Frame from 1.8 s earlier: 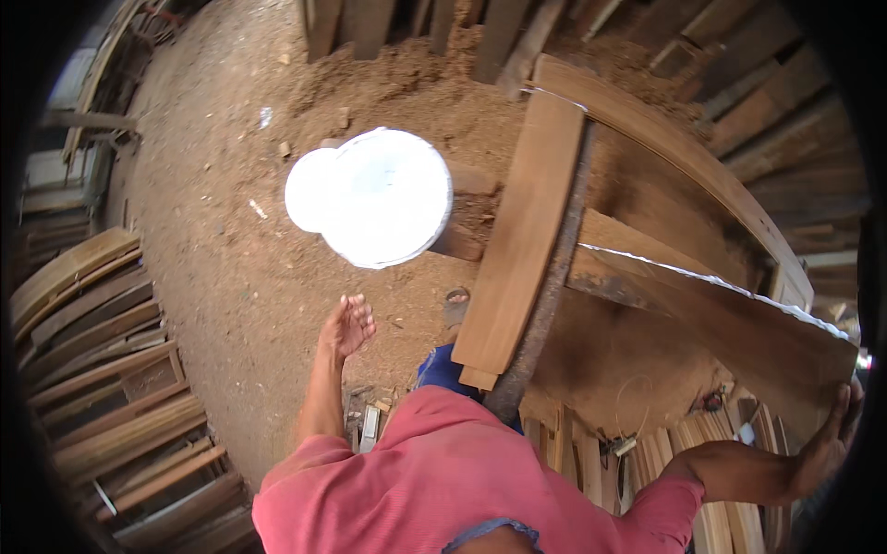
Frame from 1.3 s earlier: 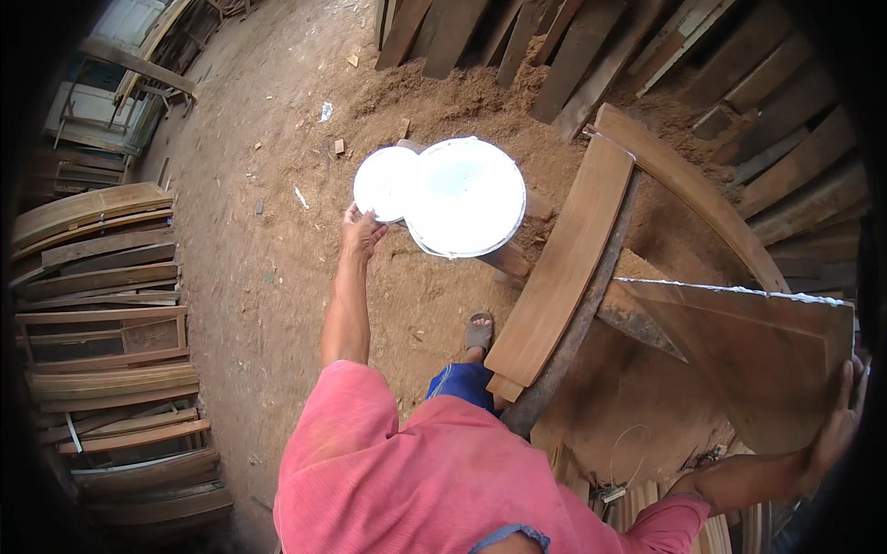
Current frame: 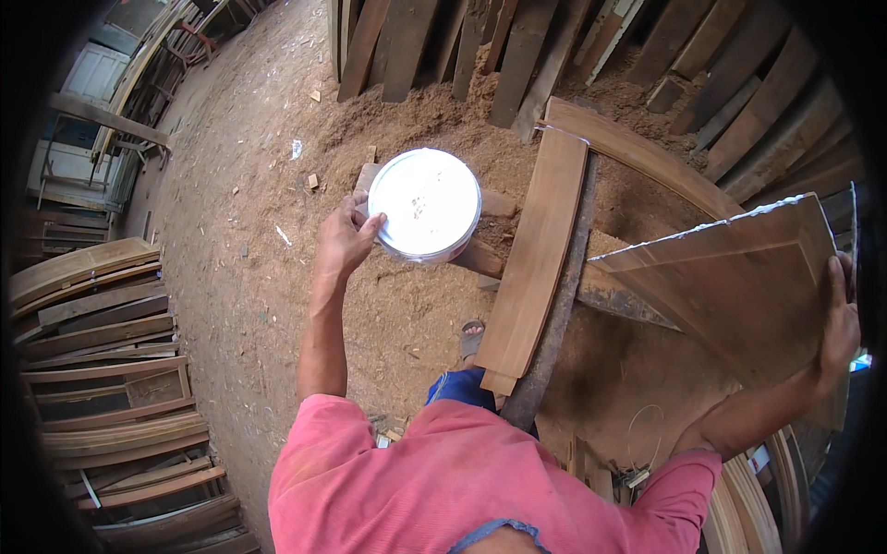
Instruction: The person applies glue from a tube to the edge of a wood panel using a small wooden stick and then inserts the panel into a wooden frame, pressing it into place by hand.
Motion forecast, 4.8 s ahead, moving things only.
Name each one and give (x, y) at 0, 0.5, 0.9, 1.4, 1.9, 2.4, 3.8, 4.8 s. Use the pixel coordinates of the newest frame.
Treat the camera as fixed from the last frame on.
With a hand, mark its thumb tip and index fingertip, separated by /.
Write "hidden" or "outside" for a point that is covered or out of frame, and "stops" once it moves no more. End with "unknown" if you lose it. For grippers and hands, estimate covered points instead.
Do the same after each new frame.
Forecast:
small wooden glue stick: (854, 229) (847, 238) (847, 245) (715, 238) (746, 262) (742, 271) (628, 271) (595, 275)
large wooden panel: (735, 291) (765, 293) (781, 313) (788, 330) (787, 336) (783, 333) (772, 313) (767, 310)
left hand: (380, 219)/(355, 195) (730, 188)/(745, 112) (814, 230)/(810, 212) (816, 238)/(808, 220) (813, 247)/(808, 233) (817, 242)/(812, 229) (809, 240)/(811, 226) (813, 231)/(812, 219)
right hand: (834, 273)/(835, 261) (832, 259)/(839, 252) (837, 267)/(848, 260) (711, 275)/(693, 238) (740, 290)/(726, 270) (746, 297)/(725, 271) (629, 293)/(615, 289) (596, 297)/(598, 288)

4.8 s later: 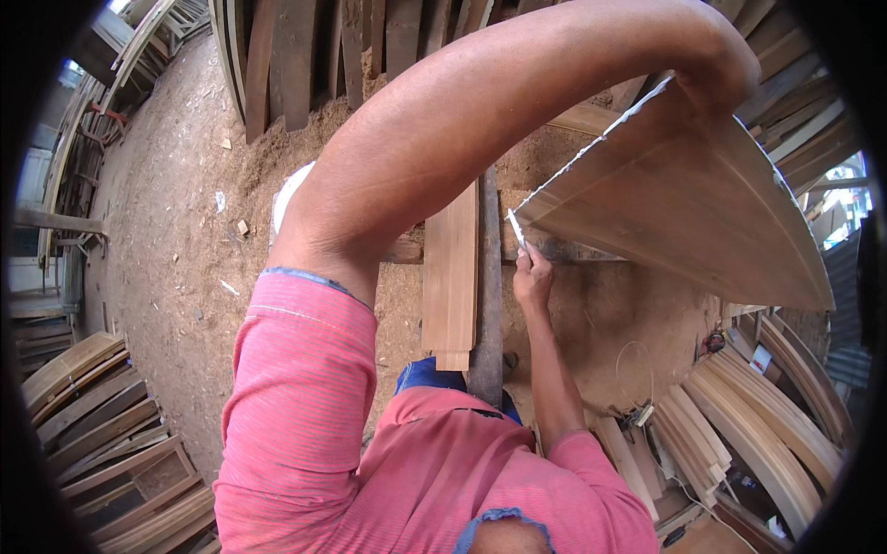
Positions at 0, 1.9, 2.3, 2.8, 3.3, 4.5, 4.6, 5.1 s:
small wooden glue stick: (518, 233) (512, 218) (518, 225) (548, 217) (580, 187) (422, 196) (359, 215) hidden
large wooden panel: (686, 201) (687, 195) (679, 193) (687, 199) (689, 193) (701, 238) (681, 223) (701, 230)
left hand: (707, 103)/(706, 96) (698, 95)/(707, 86) (690, 89)/(702, 81) (697, 86)/(709, 78) (698, 86)/(705, 78) (730, 130)/(736, 112) (721, 133)/(723, 119) (718, 101)/(713, 94)
right hand: (525, 253)/(525, 244) (511, 234)/(518, 234) (520, 248)/(524, 248) (552, 238)/(555, 237) (580, 216)/(586, 218) (424, 226)/(430, 218) (385, 213)/(392, 204) (454, 246)/(457, 224)

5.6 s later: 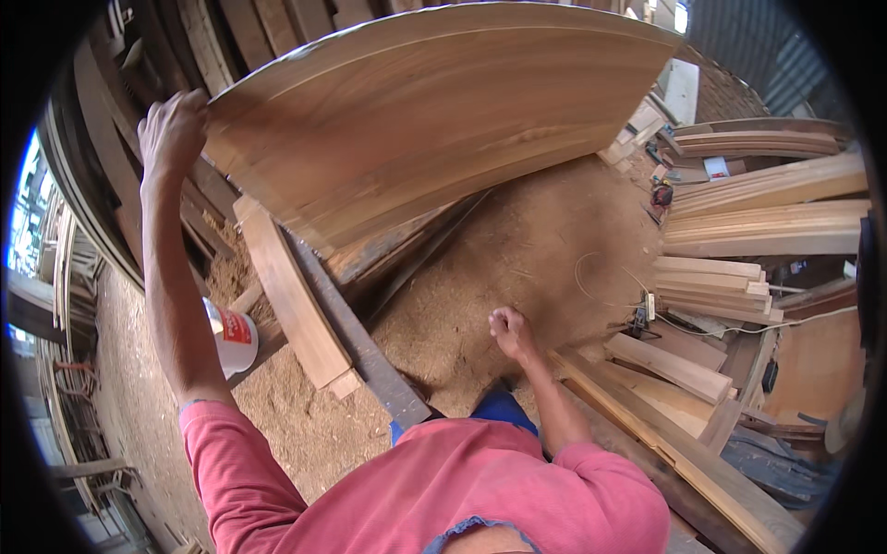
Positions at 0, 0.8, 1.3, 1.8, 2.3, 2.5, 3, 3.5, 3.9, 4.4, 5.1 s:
large wooden panel: (437, 118) (472, 98) (457, 105) (454, 118) (453, 120) (454, 122) (468, 119) (456, 111) (423, 110) (400, 109) (396, 105)
left hand: (196, 112)/(194, 109) (187, 125)/(185, 120) (176, 149)/(171, 132) (162, 176)/(154, 164) (157, 173)/(149, 160) (157, 172)/(149, 159) (153, 180)/(147, 165) (180, 154)/(166, 143) (181, 154)/(167, 143) (197, 128)/(183, 118) (200, 117)/(188, 111)
right hand: (487, 318)/(490, 315) (633, 149)/(640, 139) (649, 47)/(654, 34) (627, 24)/(632, 12) (624, 20)/(622, 3) (625, 24)/(621, 6) (680, 50)/(683, 42) (654, 37)/(649, 29) outside (308, 37)/(272, 54) (321, 38)/(300, 47)

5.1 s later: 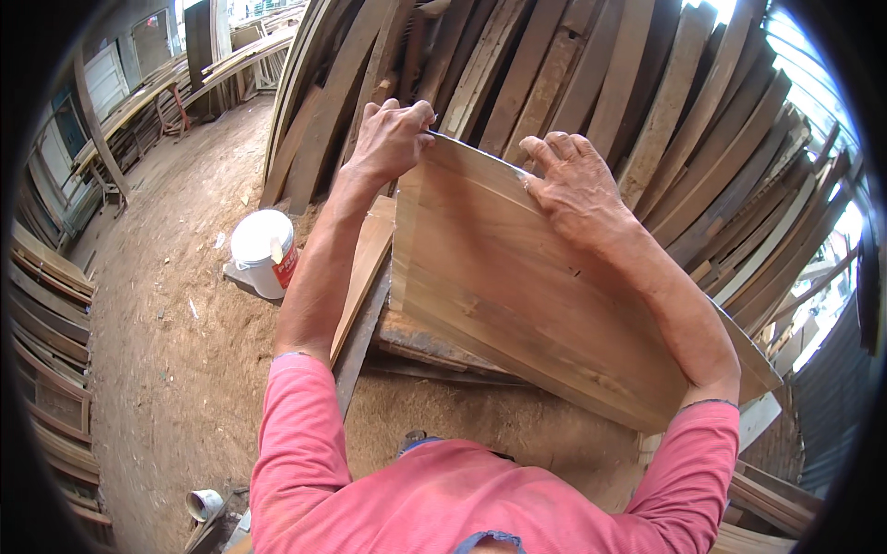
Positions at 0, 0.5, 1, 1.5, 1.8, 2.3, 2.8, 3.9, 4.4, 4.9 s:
large wooden panel: (547, 288) (578, 307) (584, 327) (582, 331) (583, 329) (585, 327) (585, 326) (577, 309) stops
left hand: (429, 138)/(427, 123) (400, 137)/(406, 120) (371, 138)/(373, 119) (365, 142)/(369, 122) (367, 142)/(371, 122) (370, 139)/(375, 121) (373, 138)/(379, 119) (412, 146)/(409, 126) (418, 147)/(413, 129) (420, 137)/(417, 119)
right hand: (553, 190)/(535, 178) (735, 356)/(752, 320) (725, 372)/(743, 344) (727, 376)/(741, 352) (725, 368)/(735, 345) (730, 376)/(747, 352) (733, 379)/(753, 359) (548, 278)/(601, 237) (513, 242)/(577, 214) (579, 264)/(587, 236)

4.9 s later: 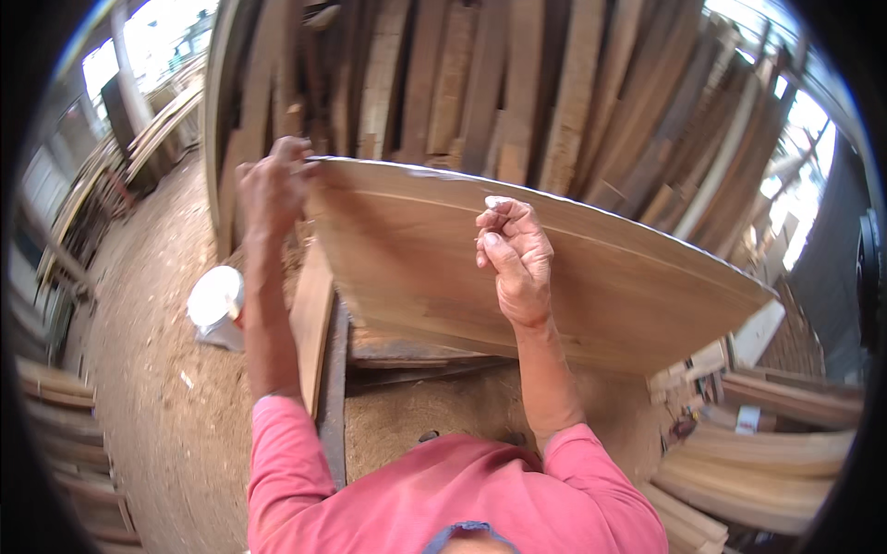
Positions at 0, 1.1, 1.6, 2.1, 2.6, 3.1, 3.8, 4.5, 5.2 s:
large wooden panel: (513, 274) (537, 280) (532, 278) (525, 287) (552, 288) (567, 274) (519, 264) (543, 266) (510, 322)
left hand: (301, 167)/(291, 150) (274, 171)/(265, 157) (269, 170)/(262, 155) (264, 183)/(258, 168) (304, 188)/(277, 159) (455, 362)/(452, 370) (470, 354)/(477, 358) (464, 356)/(476, 368) (477, 431)/(470, 438)
right hand: (485, 239)/(484, 206) (716, 280)/(723, 257) (697, 287)/(704, 261) (695, 261)/(705, 220) (698, 248)/(699, 219) (687, 233)/(690, 215) (671, 209)/(673, 195) (639, 190)/(646, 186) (593, 222)/(598, 210)

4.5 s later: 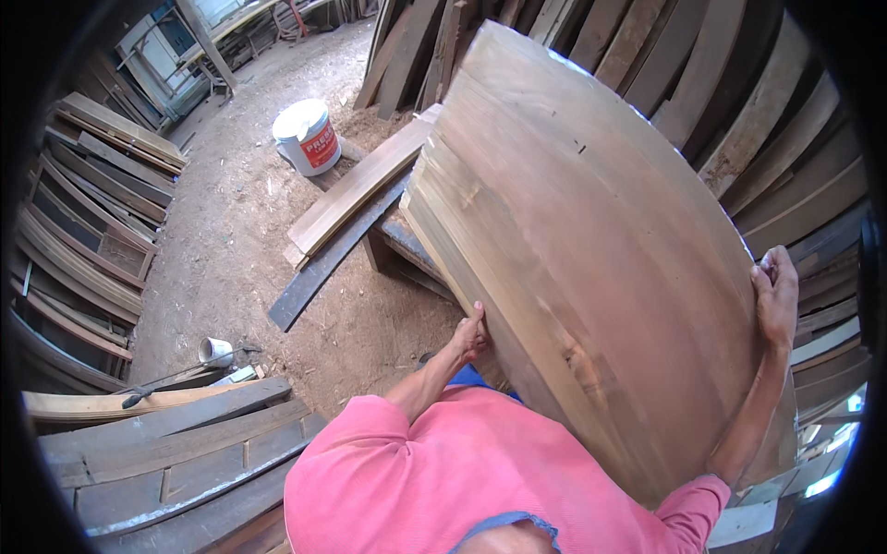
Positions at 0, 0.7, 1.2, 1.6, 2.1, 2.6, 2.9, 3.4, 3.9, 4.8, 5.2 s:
large wooden panel: (603, 270) (532, 300) (475, 345) (444, 359) (421, 373) stops
left hand: (480, 302)/(483, 321) (429, 372)/(426, 376) (379, 423)/(378, 420) (355, 433)/(357, 431) (336, 447)/(337, 444) (332, 446)/(333, 442) (332, 448)/(332, 442) (333, 453)/(333, 445) stops
right hand: (759, 269)/(768, 272) (692, 272)/(706, 263) (607, 313)/(625, 304) (586, 335)/(600, 330) (565, 354)/(578, 348) (557, 352)/(570, 345) stops

